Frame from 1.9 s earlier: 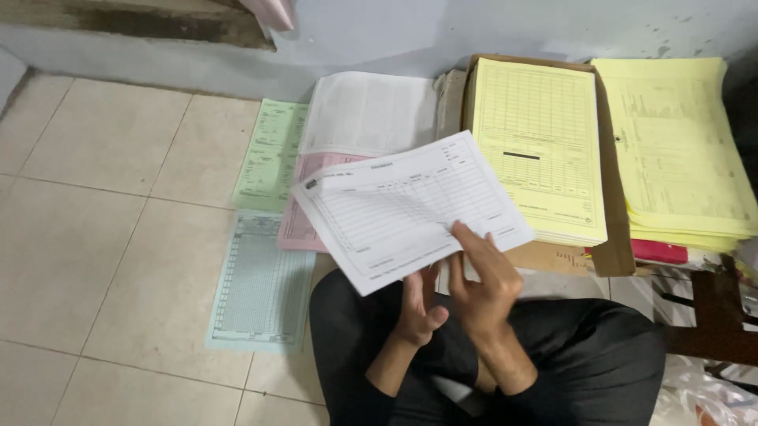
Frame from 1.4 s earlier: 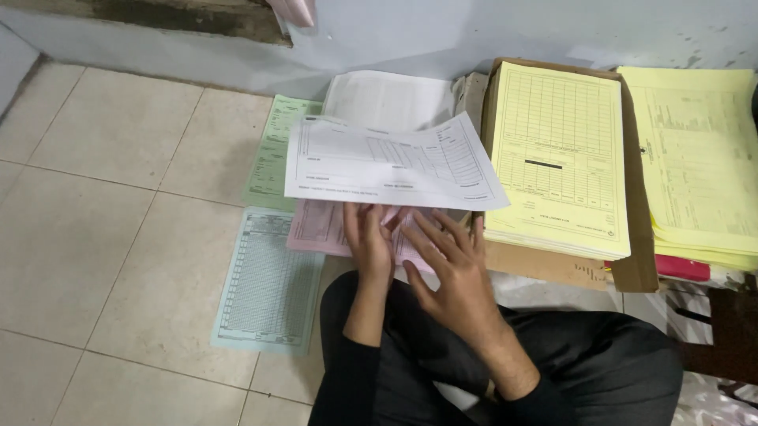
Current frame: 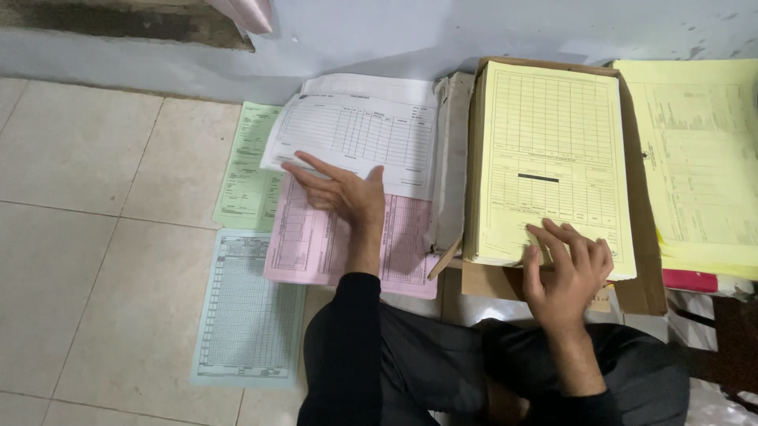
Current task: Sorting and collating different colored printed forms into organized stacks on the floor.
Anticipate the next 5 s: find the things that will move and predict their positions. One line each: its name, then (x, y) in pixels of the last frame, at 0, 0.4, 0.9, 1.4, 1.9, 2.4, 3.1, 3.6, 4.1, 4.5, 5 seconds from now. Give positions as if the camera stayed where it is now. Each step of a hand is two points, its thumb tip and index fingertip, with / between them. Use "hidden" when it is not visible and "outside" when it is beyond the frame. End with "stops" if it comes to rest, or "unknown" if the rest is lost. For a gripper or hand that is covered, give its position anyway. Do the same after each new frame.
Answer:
white form with table and logo: (355, 140) (363, 125) (363, 126) (362, 124) (373, 115) stops
yellow form with black bar: (552, 166) (552, 166) (552, 166) (552, 166) (552, 166) (552, 166) (552, 166) (573, 179) (619, 223) (735, 221) (735, 162)
left hand: (371, 170)/(297, 152) (399, 158)/(367, 145) (413, 167)/(371, 143) (409, 157)/(369, 137) (416, 161)/(381, 139) (420, 163)/(385, 140) (420, 164)/(388, 146) (419, 169)/(391, 147) (423, 216)/(417, 192) (490, 250)/(505, 219) (501, 246)/(515, 219)
right hand: (530, 244)/(528, 229) (530, 242)/(526, 227) (530, 245)/(531, 229) (531, 244)/(532, 229) (530, 246)/(531, 229) (529, 244)/(531, 229) (521, 266)/(528, 235) (568, 294)/(554, 255) (663, 321)/(650, 300) outside outside/(750, 232)

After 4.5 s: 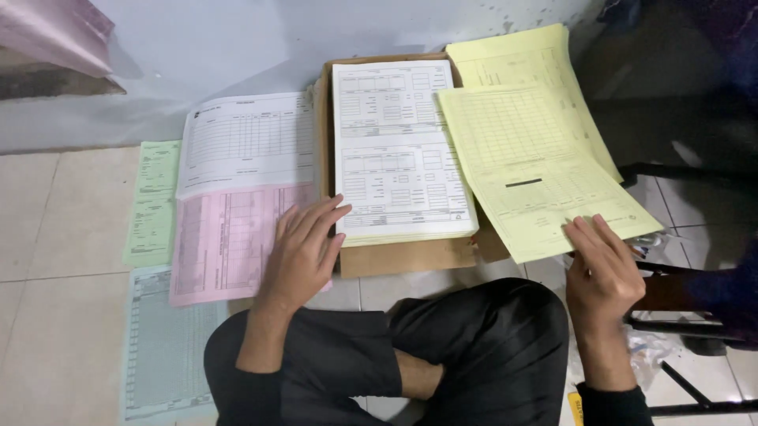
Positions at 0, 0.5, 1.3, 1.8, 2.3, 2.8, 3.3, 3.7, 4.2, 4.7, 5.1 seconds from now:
yellow form with black bar: (535, 169) (541, 122) stops
white form with two boxed sections: (400, 147) (400, 147) (404, 158) (316, 214) (242, 213) (160, 168) (200, 142) (222, 160) (213, 147) (225, 142) (251, 136)
left hand: (342, 237)/(347, 207) (358, 232)/(370, 206) (362, 214)/(369, 207) (306, 286)/(265, 251) (257, 256)/(228, 231) (203, 185)/(163, 177) (218, 169)/(190, 148) (240, 200)/(196, 196) (258, 177)/(217, 167) (294, 173)/(271, 169) (302, 183)/(275, 171)
right hand: (581, 240)/(570, 228) (573, 180)/(561, 176) (514, 227)/(514, 192) (381, 262)/(382, 255) (256, 305)/(242, 278) (400, 216)/(403, 206) (409, 216)/(408, 216) (408, 215)/(408, 215) (404, 216)/(404, 215) (401, 216)/(402, 213) (430, 264)/(422, 228)

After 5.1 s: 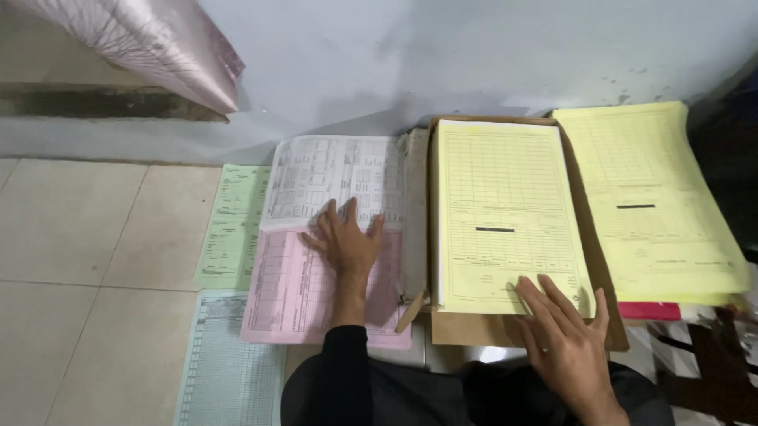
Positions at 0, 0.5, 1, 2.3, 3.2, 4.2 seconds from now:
yellow form with black bar: (509, 215) (520, 230) (627, 264) (644, 190) stops
white form with dense checklist: hidden (483, 127) (483, 127) (532, 270) (360, 232) (328, 177)
left hand: (381, 217)/(354, 200) (390, 231)/(381, 206) (455, 293)/(468, 269) (460, 324)/(473, 309) (330, 284)/(307, 258) (320, 199)/(288, 184)
right hand: (520, 328)/(520, 290) (563, 322)/(543, 304) (705, 346)/(702, 342) (580, 356)/(615, 305) (461, 317)/(466, 289) (503, 284)/(502, 271)

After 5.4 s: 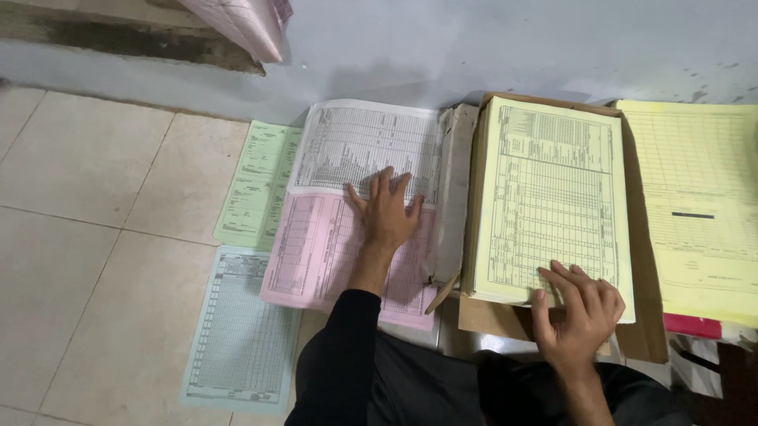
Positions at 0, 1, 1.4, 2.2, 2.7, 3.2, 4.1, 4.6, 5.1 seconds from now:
white form with dense checklist: (370, 151) (390, 158) stops
yellow form with dense grid: (553, 201) (553, 201) (549, 212) (617, 273) (727, 239) (714, 208) (732, 212) stops
white form with dense checklist: hidden hidden hidden (547, 228) (584, 231) (591, 233) (539, 308) (406, 251) (349, 159)
left hand: (420, 197)/(406, 175) (482, 285)/(488, 255) (481, 303)/(511, 288) (530, 344)/(533, 309) (494, 319)/(513, 309) (496, 319)/(524, 308) outside/(472, 337) (393, 302)/(370, 274) (335, 192)/(302, 173)
right hand: (538, 287)/(547, 272) (590, 331)/(595, 311) (628, 364)/(644, 337) (727, 354)/(717, 347) outside outside (533, 354)/(537, 345) (497, 364)/(502, 335) (550, 294)/(562, 275)

